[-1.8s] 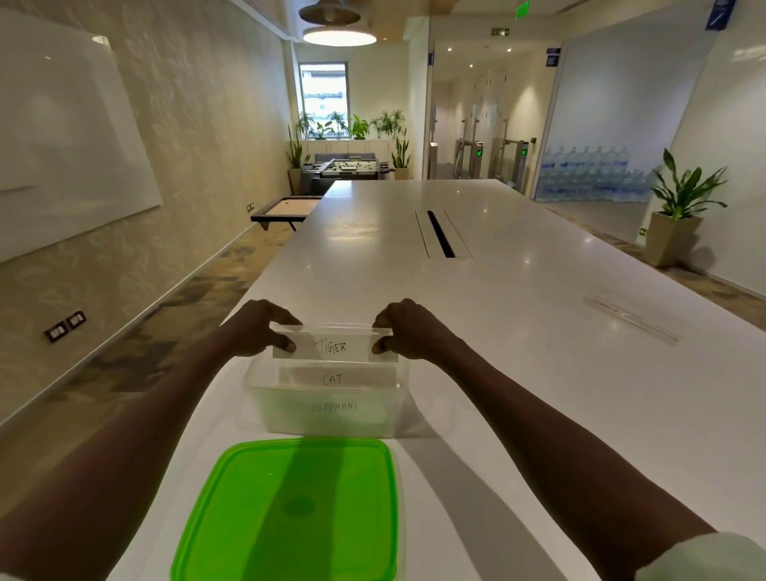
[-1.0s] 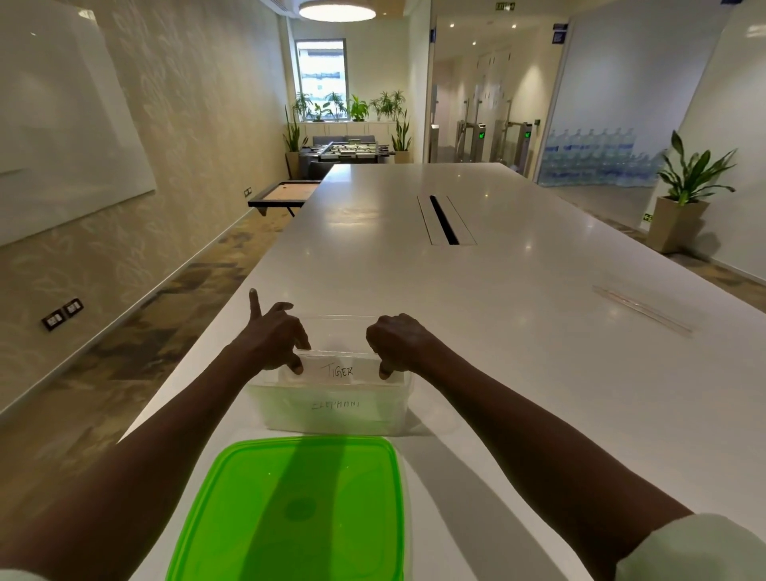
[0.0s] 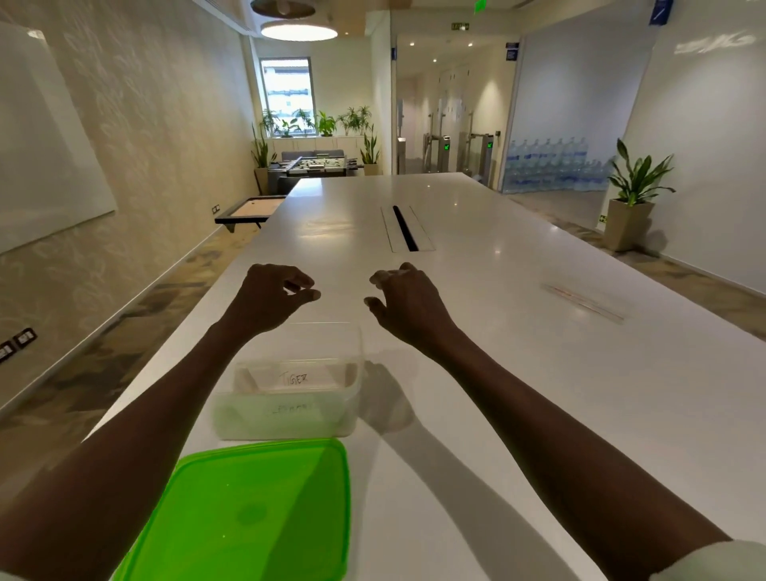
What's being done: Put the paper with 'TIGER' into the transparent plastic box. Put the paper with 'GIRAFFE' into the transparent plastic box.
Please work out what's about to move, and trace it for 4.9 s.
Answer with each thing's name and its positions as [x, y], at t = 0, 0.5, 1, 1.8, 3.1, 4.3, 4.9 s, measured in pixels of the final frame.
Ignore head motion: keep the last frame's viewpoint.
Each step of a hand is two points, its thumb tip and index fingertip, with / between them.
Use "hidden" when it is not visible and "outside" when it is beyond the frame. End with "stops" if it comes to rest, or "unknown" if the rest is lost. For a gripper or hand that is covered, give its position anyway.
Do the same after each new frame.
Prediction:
paper card labeled GIRAFFE: [584, 302] [584, 302] [584, 302] [568, 301] [555, 297] [538, 338] [536, 340]
left hand: [318, 295]/[311, 288] [439, 297]/[434, 288] [524, 294]/[518, 286] [552, 293]/[552, 279] [535, 290]/[524, 269] [525, 313]/[520, 305] [526, 318]/[515, 304]
right hand: [367, 296]/[375, 279] [493, 304]/[494, 292] [574, 301]/[573, 293] [620, 309]/[623, 290] [628, 305]/[614, 295] [605, 319]/[621, 326] [610, 300]/[616, 317]

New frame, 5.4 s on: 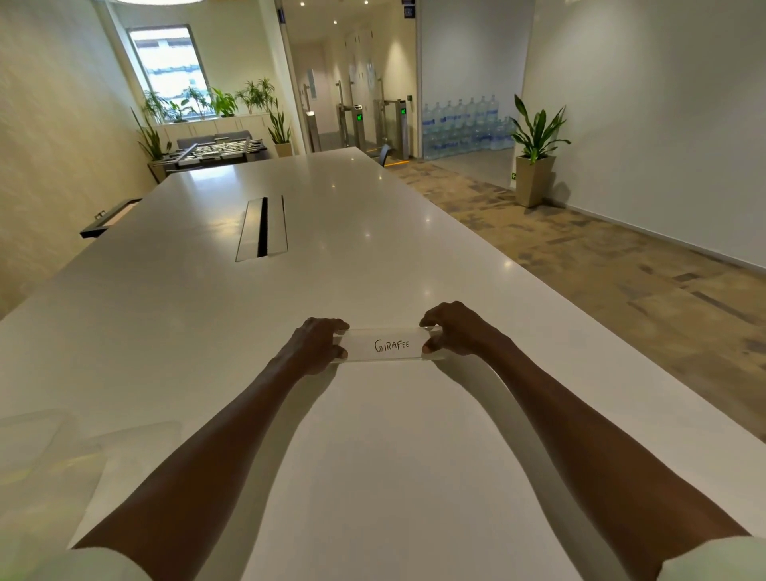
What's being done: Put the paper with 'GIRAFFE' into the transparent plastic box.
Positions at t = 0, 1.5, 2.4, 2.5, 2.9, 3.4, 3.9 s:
paper card labeled GIRAFFE: [388, 345] [334, 322] [51, 380] [20, 394] outside outside outside
left hand: [341, 352]/[345, 323] [283, 325]/[286, 297] outside/[3, 356] outside outside outside outside
right hand: [428, 350]/[423, 327] [393, 323]/[387, 313] [140, 372]/[139, 344] [110, 383]/[113, 353] [11, 435]/[22, 401] outside outside

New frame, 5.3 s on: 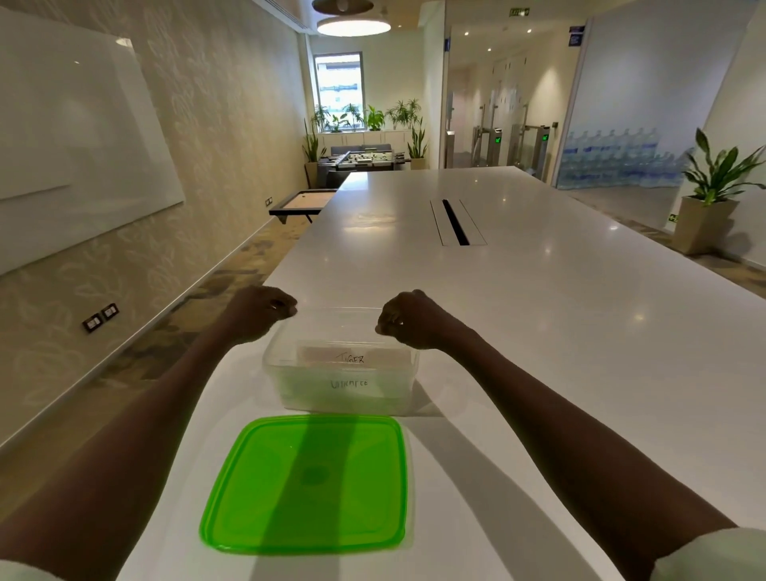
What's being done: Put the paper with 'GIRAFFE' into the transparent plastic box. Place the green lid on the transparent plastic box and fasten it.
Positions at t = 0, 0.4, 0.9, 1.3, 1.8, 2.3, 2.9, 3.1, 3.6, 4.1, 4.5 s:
paper card labeled TIGER: [349, 357] [349, 357] [349, 357] [349, 358] [408, 339] [503, 348] [516, 357] stops
paper card labeled GIRAFFE: [347, 385] [347, 385] [347, 385] [348, 384] [413, 365] [517, 374] [532, 384] stops
transparent plastic box: [342, 365] [342, 365] [343, 364] [342, 362] [406, 346] [506, 356] [521, 365] [516, 365] [532, 370] stops
left hand: [294, 312]/[295, 306] [267, 322]/[266, 320] [276, 323]/[277, 333] [282, 324]/[277, 334] [341, 304]/[337, 313] [440, 314]/[436, 322] [454, 325]/[450, 333] [445, 329]/[439, 333] [374, 354]/[369, 348] [309, 413]/[295, 392] [278, 426]/[270, 410]
right hand: [379, 328]/[384, 329] [414, 318]/[425, 317] [417, 327]/[430, 352] [419, 328]/[429, 354] [485, 310]/[503, 337] [590, 319]/[619, 344] [602, 329]/[636, 355] [599, 323]/[629, 354] [524, 293]/[520, 294] [406, 393]/[417, 394] [386, 430]/[408, 424]

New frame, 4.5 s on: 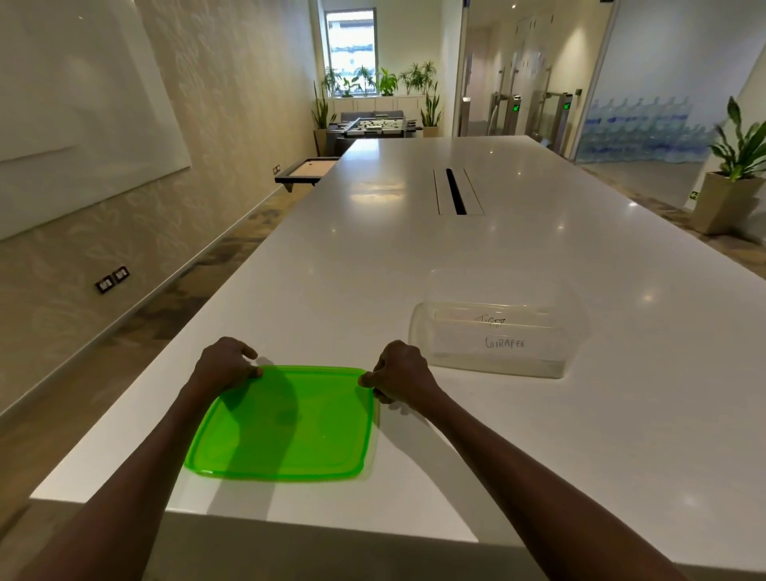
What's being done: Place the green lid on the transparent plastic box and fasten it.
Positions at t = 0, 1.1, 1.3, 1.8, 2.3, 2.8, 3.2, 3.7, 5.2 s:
green plastic lid: [286, 417] [374, 265] [428, 222] [516, 228] [512, 270] [507, 285] [507, 293] stops
left hand: [260, 375]/[254, 361] [314, 210]/[317, 201] [349, 190]/[357, 172] [425, 225]/[436, 215] [435, 289]/[437, 281] [443, 302]/[431, 288] [442, 302]/[425, 290] [446, 308]/[427, 300] [438, 316]/[431, 326]
right hand: [357, 381]/[379, 377] [455, 231]/[454, 229] [513, 202]/[509, 195] [575, 233]/[577, 239] [579, 295]/[587, 280] [573, 302]/[585, 290] [576, 306]/[586, 298] [575, 315]/[583, 316] [572, 322]/[572, 330]

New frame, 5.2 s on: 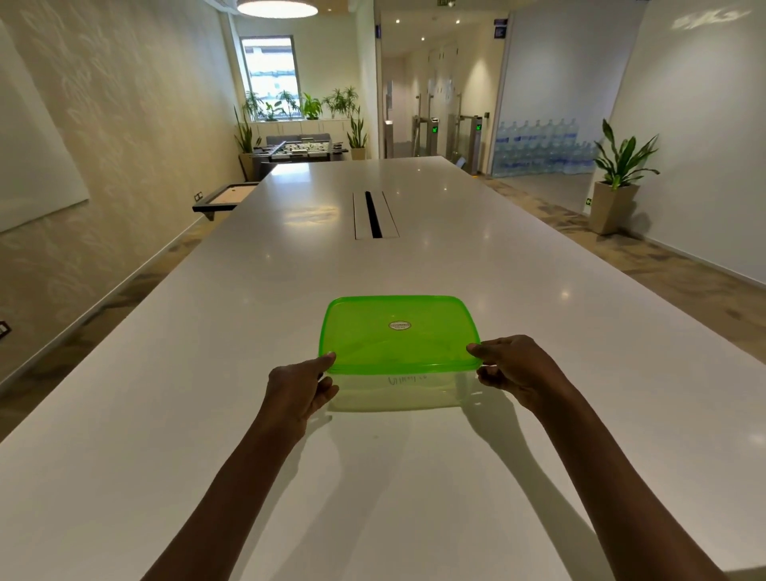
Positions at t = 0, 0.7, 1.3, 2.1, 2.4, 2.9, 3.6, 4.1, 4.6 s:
left hand: [334, 358]/[328, 370] [449, 309]/[447, 292] [450, 316]/[452, 297] [337, 303]/[333, 322] [342, 303]/[337, 313] [338, 302]/[329, 311] [338, 301]/[333, 318] [336, 302]/[325, 320] [336, 302]/[329, 324]
right hand: [466, 348]/[468, 355] [450, 300]/[458, 311] [452, 305]/[455, 306] [356, 295]/[365, 299] [342, 296]/[355, 302] [339, 301]/[362, 311] [339, 301]/[358, 301] [437, 295]/[458, 300] [444, 298]/[456, 305]

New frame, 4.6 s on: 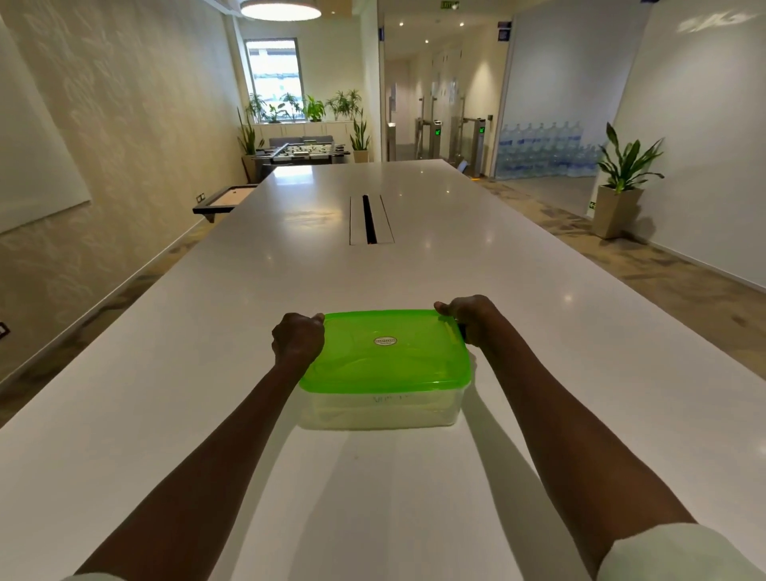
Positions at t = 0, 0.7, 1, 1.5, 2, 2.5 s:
left hand: [320, 313]/[313, 335] [322, 313]/[309, 335] [323, 324]/[299, 345] [313, 329]/[302, 342] [371, 325]/[357, 299] [377, 337]/[361, 310]
right hand: [432, 310]/[445, 317] [439, 307]/[454, 325] [447, 321]/[464, 342] [448, 322]/[465, 339] [398, 323]/[416, 303] [393, 333]/[410, 308]

